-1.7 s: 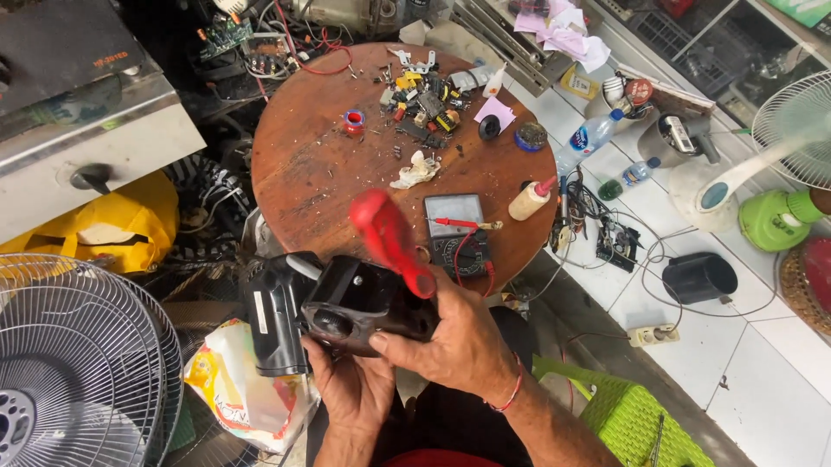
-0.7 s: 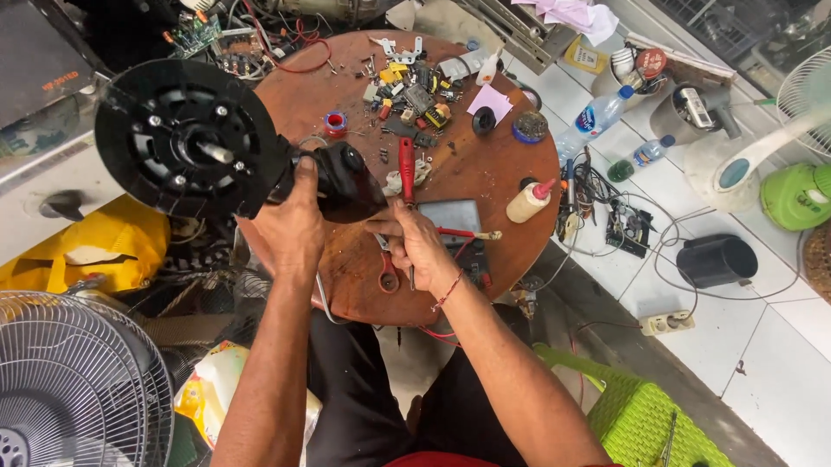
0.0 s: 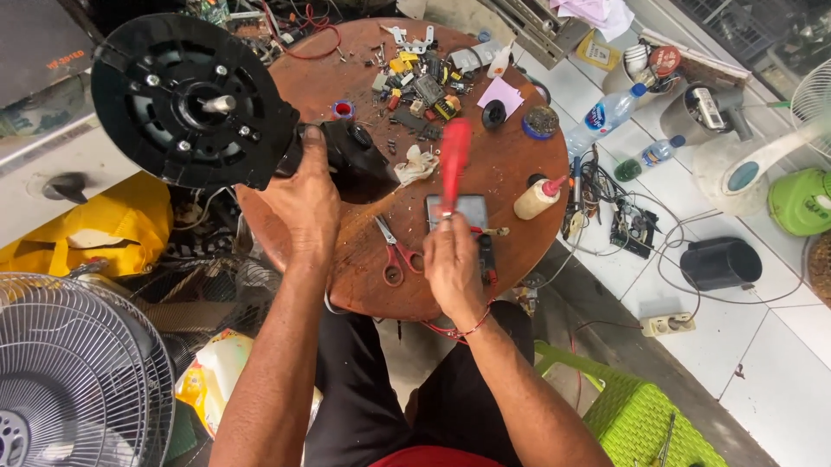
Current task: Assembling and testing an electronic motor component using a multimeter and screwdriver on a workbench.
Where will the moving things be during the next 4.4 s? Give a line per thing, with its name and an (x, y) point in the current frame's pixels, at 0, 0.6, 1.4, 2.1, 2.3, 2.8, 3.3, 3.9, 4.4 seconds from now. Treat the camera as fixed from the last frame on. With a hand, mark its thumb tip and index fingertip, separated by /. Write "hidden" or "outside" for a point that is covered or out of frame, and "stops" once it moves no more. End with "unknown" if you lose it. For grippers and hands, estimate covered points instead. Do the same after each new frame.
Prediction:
black fan motor assembly: (247, 130) (207, 168) (288, 245) (319, 244) (282, 251) (245, 266) (232, 285) (206, 315) (201, 315)
red-handled screwdriver: (451, 188) (501, 257) (497, 289) (347, 317) (297, 378) (293, 359) (286, 379) (442, 330) (446, 354)
left hand: (314, 141)/(291, 133) (206, 148)/(221, 149) (235, 241)/(287, 204) (280, 252)/(328, 225) (274, 263)/(325, 243) (300, 356)/(183, 286) (295, 366)/(228, 294) (280, 383)/(174, 331) (275, 394)/(163, 323)
right hand: (446, 222)/(421, 227) (495, 286)/(483, 268) (498, 324)/(492, 299) (328, 390)/(341, 304) (278, 402)/(273, 321) (287, 375)/(256, 311) (298, 407)/(266, 332) (427, 360)/(436, 341) (434, 382)/(438, 346)

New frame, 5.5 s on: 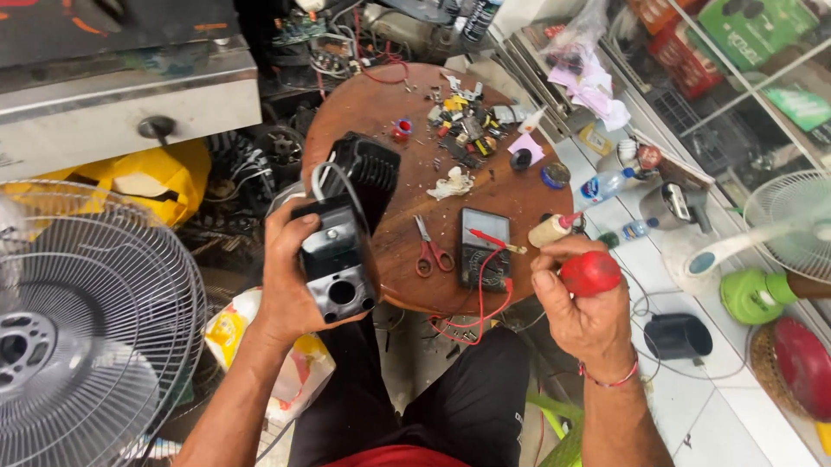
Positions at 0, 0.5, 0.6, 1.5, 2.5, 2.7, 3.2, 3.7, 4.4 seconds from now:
black fan motor assembly: (340, 227) (359, 215) (357, 212) (370, 211) (393, 217) (394, 218) (371, 226) (352, 229) (352, 225)
red-handled screwdriver: (584, 276) (457, 200) (452, 198) (453, 202) (489, 286) (479, 282) (550, 301) (563, 327) (619, 383)
left hand: (372, 309)/(310, 217) (380, 273)/(329, 214) (379, 271)/(327, 213) (391, 276)/(347, 211) (427, 279)/(387, 214) (428, 279)/(387, 215) (403, 296)/(348, 227) (385, 309)/(318, 234) (394, 292)/(330, 224)
right hand: (541, 270)/(545, 248) (453, 198)/(454, 204) (448, 199)/(451, 204) (446, 209)/(446, 200) (451, 296)/(451, 284) (448, 297)/(454, 282) (523, 315)/(518, 302) (533, 338)/(524, 320) (626, 402)/(654, 337)

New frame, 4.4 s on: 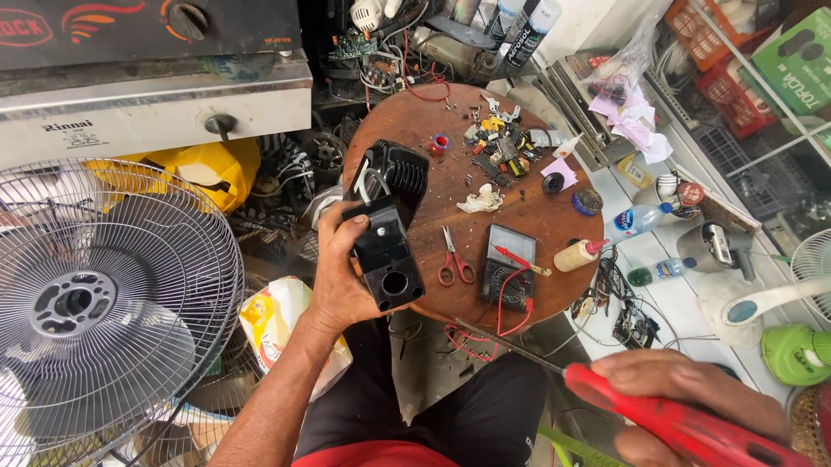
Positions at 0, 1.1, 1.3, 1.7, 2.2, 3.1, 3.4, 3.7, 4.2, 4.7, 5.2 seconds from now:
black fan motor assembly: (383, 223) (394, 223) (393, 223) (397, 221) (397, 221) (417, 227) (417, 227) (418, 224) (404, 222) (374, 227) (336, 232)
red-handled screwdriver: (623, 400) (516, 393) (497, 401) (510, 389) (585, 409) (664, 439) (524, 369) (467, 247) (458, 225) stops
left hand: (414, 290)/(364, 219) (421, 284)/(382, 219) (419, 284)/(381, 220) (423, 287)/(384, 219) (423, 289)/(380, 217) (433, 275)/(389, 213) (416, 250)/(390, 220) (414, 249)/(390, 217) (397, 229)/(375, 207) (381, 219)/(360, 205) (282, 235)/(267, 231)
right hand: (629, 421)/(660, 357) (468, 430)/(527, 379) (459, 412)/(468, 366) (468, 404)/(487, 349) outside/(665, 434) (673, 443)/(694, 406) (515, 373)/(523, 349) (467, 246)/(440, 230) (507, 309)/(497, 306) (484, 355)/(489, 366) (441, 349)/(442, 356)

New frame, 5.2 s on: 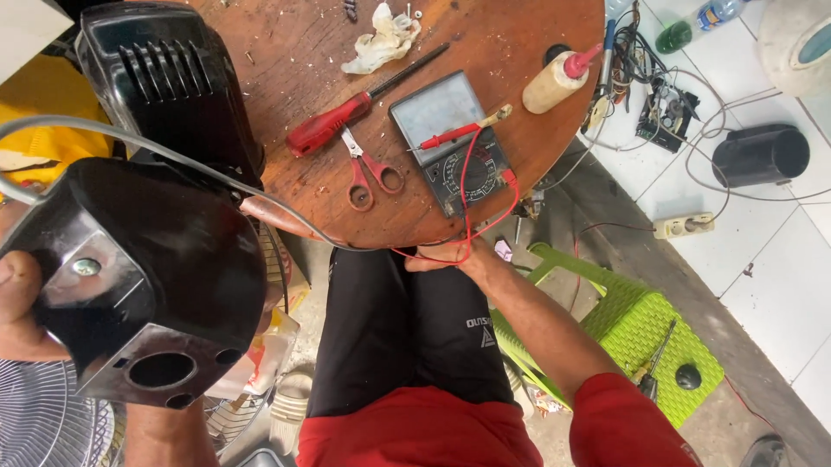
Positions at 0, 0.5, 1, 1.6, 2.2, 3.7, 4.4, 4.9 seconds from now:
black fan motor assembly: (156, 221) (150, 215) (163, 226) (108, 243) (92, 268) (336, 456) (290, 417) (278, 433)
left hand: (45, 287)/(23, 288) (67, 252)/(71, 266) (45, 262)/(55, 292) (255, 327)/outside (247, 328)/(5, 297) outside/(320, 404) outside/(272, 401) outside/(277, 447)
right hand: (423, 241)/(425, 251) (440, 229)/(428, 222) (426, 258)/(414, 247) (457, 280)/(453, 283) (451, 292)/(442, 290) (501, 300)/(497, 291) outside outside

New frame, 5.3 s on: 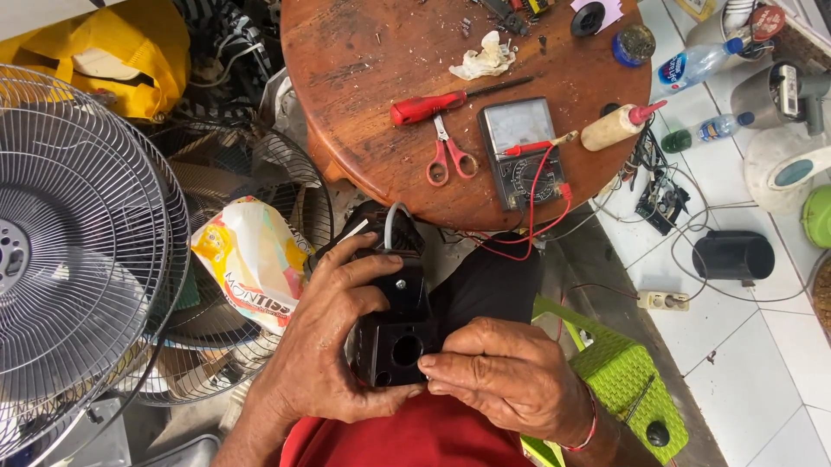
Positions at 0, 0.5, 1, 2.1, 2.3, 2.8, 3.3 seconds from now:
black fan motor assembly: (392, 301) (389, 301) (378, 312) (396, 305) (392, 314) (387, 327) (385, 330)
red-handled screwdriver: (452, 100) (452, 100) (450, 102) (672, 406) (670, 415) outside (529, 451)
left hand: (422, 391)/(393, 309) (418, 389)/(387, 311) (410, 407)/(366, 324) (424, 391)/(384, 308) (422, 399)/(380, 317) (421, 408)/(373, 328) (419, 410)/(371, 330)
right hand: (427, 386)/(422, 360) (432, 383)/(427, 352) (472, 120)/(472, 97) outside/(760, 348) outside/(739, 389) outside outside

